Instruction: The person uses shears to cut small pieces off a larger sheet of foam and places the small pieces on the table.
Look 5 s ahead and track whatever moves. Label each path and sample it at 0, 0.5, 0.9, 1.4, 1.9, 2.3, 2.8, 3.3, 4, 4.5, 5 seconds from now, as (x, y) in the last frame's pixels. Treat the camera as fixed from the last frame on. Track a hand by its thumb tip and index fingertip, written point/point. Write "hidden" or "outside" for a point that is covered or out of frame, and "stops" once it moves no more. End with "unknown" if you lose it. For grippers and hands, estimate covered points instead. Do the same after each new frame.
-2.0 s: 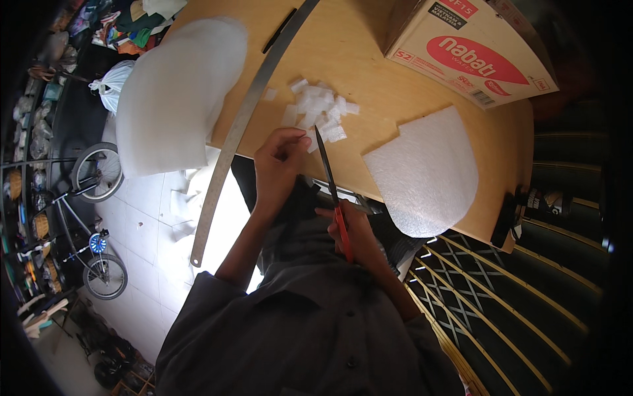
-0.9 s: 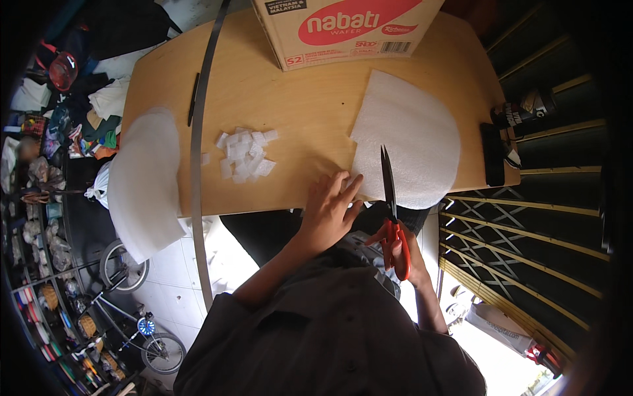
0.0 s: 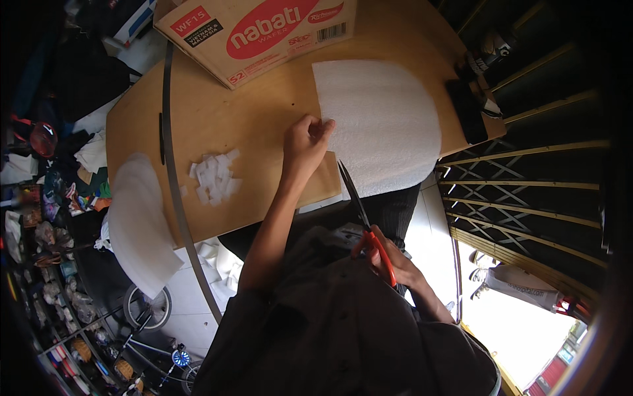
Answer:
red-handled shears: (366, 224) (360, 218) (361, 203) (358, 204) (363, 203) (363, 204) (385, 226) (370, 210) (369, 200) (354, 186) (357, 187)
rounded white foam sheet: (378, 124) (369, 123) (380, 127) (384, 132) (384, 130) (384, 130) (383, 134) (377, 125) (371, 120) (366, 119) (372, 116)
left hand: (333, 124)/(324, 130) (326, 137)/(320, 147) (334, 153)/(330, 144) (336, 163)/(326, 133) (336, 164)/(324, 140) (335, 164)/(324, 141) (325, 159)/(322, 144) (331, 165)/(331, 162) (322, 161)/(330, 168) (318, 155)/(319, 160) (316, 151)/(317, 155)
right hand: (372, 252)/(361, 245) (369, 249)/(353, 235) (370, 235)/(353, 225) (360, 226)/(352, 223) (357, 224)/(359, 226) (359, 226)/(358, 226) (407, 261)/(385, 254) (391, 242)/(372, 238) (389, 223)/(373, 223) (364, 208)/(361, 210) (361, 209)/(366, 215)

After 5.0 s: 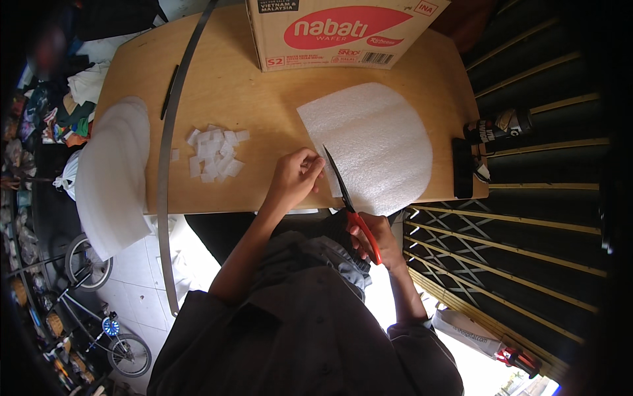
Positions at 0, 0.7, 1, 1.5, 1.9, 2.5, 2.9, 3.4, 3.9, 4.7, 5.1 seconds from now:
red-handled shears: (349, 205) (352, 208) (354, 210) (353, 202) (352, 205) (351, 203) (349, 204) (353, 204) (370, 225) (313, 127) (304, 130)
rounded white foam sheet: (371, 144) (370, 143) (372, 151) (375, 148) (382, 149) (377, 152) (377, 154) (373, 149) (356, 124) (381, 145) (378, 145)
long narrow white foam strip: hidden (328, 181) (329, 190) (340, 189) (336, 191) (337, 191) (338, 190) (338, 186) (328, 173) (296, 188) (292, 199)
left hand: (323, 160)/(321, 164) (324, 154)/(322, 162) (329, 165)/(325, 174) (322, 152)/(319, 160) (317, 144)/(314, 153) (320, 141)/(313, 152) (320, 144)/(314, 154) (314, 142)/(310, 152) (302, 136)/(300, 141) (313, 155)/(308, 163) (309, 161)/(302, 172)
right hand: (348, 226)/(349, 233) (351, 231)/(351, 232) (361, 238)/(350, 233) (352, 226)/(354, 229) (349, 230)/(353, 229) (351, 227)/(350, 230) (362, 234)/(352, 232) (364, 229)/(356, 231) (388, 261)/(365, 245) (304, 157)/(319, 144) (295, 157)/(318, 142)

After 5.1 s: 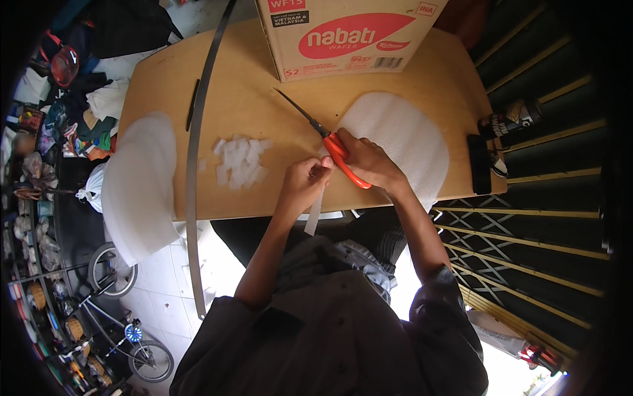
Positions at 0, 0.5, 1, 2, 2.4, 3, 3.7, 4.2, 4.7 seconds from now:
red-handled shears: (324, 136) (339, 134) (337, 225) (315, 217) (324, 231) (318, 230) (317, 233) (314, 229) (323, 232)
rounded white foam sheet: (396, 147) (391, 144) (385, 153) stops
long narrow white foam strip: (316, 203) (298, 184) (276, 188) (254, 198) (261, 196) (261, 197) (261, 198) (261, 196) (254, 196)
left hand: (332, 166)/(325, 176) (307, 171)/(311, 165) (277, 190)/(275, 184) (256, 204)/(251, 201) (260, 201)/(251, 193) (261, 204)/(256, 199) (257, 202)/(251, 199) (258, 200)/(249, 200) (252, 199)/(248, 196)
right hand: (317, 161)/(339, 147) (332, 172)/(344, 151) (335, 259)/(338, 235) (321, 242)/(318, 231) (328, 267)/(326, 243) (323, 261)/(321, 242) (323, 266)/(322, 243) (320, 246)/(316, 239) (325, 263)/(320, 241)

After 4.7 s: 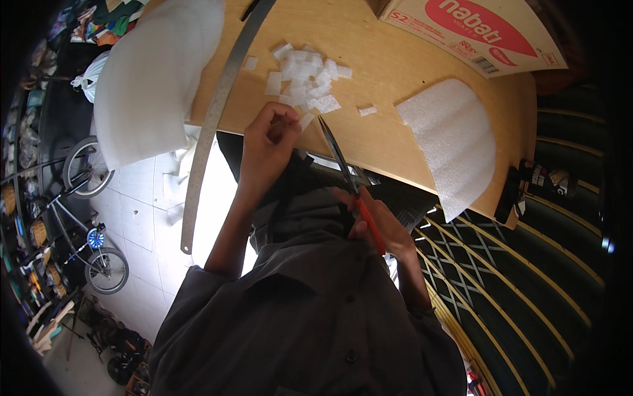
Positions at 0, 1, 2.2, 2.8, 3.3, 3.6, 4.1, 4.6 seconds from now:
left hand: (300, 126)/(295, 121) (305, 135)/(302, 125) (301, 124)/(294, 120) (314, 134)/(308, 129) (313, 133)/(307, 129) (298, 125)/(298, 118) (310, 131)/(308, 123) (310, 130)/(306, 124)
right hand: (347, 224)/(346, 198) (347, 201)/(344, 195) (335, 219)/(340, 202) (333, 221)/(341, 200) (340, 210)/(341, 200) (338, 209)/(339, 197) (334, 218)/(340, 199) (341, 210)/(345, 201)

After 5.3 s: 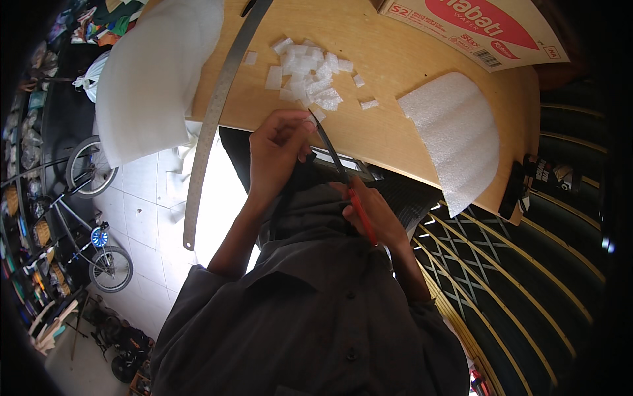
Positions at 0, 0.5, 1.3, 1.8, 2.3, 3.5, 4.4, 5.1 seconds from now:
red-handled shears: (347, 182) (348, 181) (365, 175) (422, 200) (416, 209) (413, 187) (374, 194) (343, 170)
rounded white foam sheet: (455, 137) (455, 137) (455, 137) (455, 137) (463, 146) (459, 159) stops
short white foam strip: hidden hidden hidden hidden hidden (406, 129) (360, 120) (310, 119)
left hand: (309, 126)/(306, 117) (309, 129)/(310, 127) (302, 92)/(304, 81) (400, 122)/(401, 95) (407, 126)/(405, 107) (406, 127)/(404, 122) (355, 124)/(356, 110) (308, 115)/(304, 114)
right hand: (336, 212)/(345, 189) (340, 208)/(344, 193) (352, 206)/(359, 187) (428, 231)/(400, 222) (420, 236)/(395, 230) (412, 197)/(403, 218) (363, 223)/(369, 211) (337, 200)/(342, 193)

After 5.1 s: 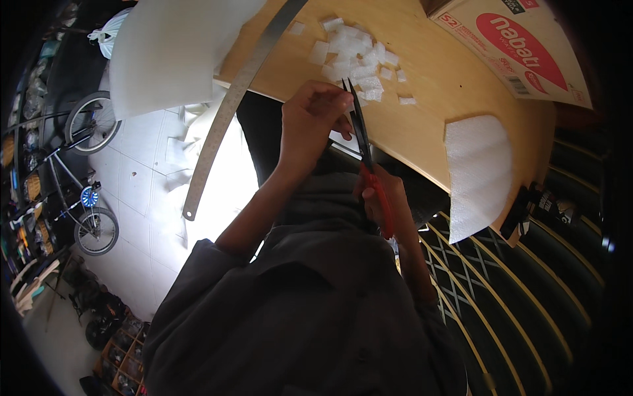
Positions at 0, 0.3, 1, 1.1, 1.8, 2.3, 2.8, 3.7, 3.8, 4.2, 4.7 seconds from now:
red-handled shears: (367, 161) (370, 157) (379, 151) (385, 153) (453, 241) (427, 250) (428, 239) (435, 216) (434, 213) stops
rounded white foam sheet: (478, 170) (478, 170) (478, 170) (478, 170) (478, 170) (475, 141) (482, 140) (486, 139) stops
short white foam strip: (349, 102) (352, 99) (345, 89) hidden hidden hidden hidden hidden hidden hidden hidden
left hand: (349, 98)/(343, 96) (347, 106)/(345, 98) (341, 95)/(340, 86) (337, 86)/(338, 77) (443, 187)/(454, 164) (454, 118)/(461, 92) (434, 179)/(447, 168) (437, 180)/(446, 165) (437, 176)/(449, 166) (438, 171)/(447, 170) (440, 171)/(445, 167)
right hand: (355, 191)/(361, 184) (359, 186)/(365, 181) (367, 181)/(371, 178) (370, 183)/(375, 184) (439, 256)/(435, 237) (429, 277)/(407, 254) (425, 262)/(407, 250) (438, 235)/(410, 232) (437, 229)/(410, 230) (442, 228)/(411, 236) (440, 225)/(412, 235)

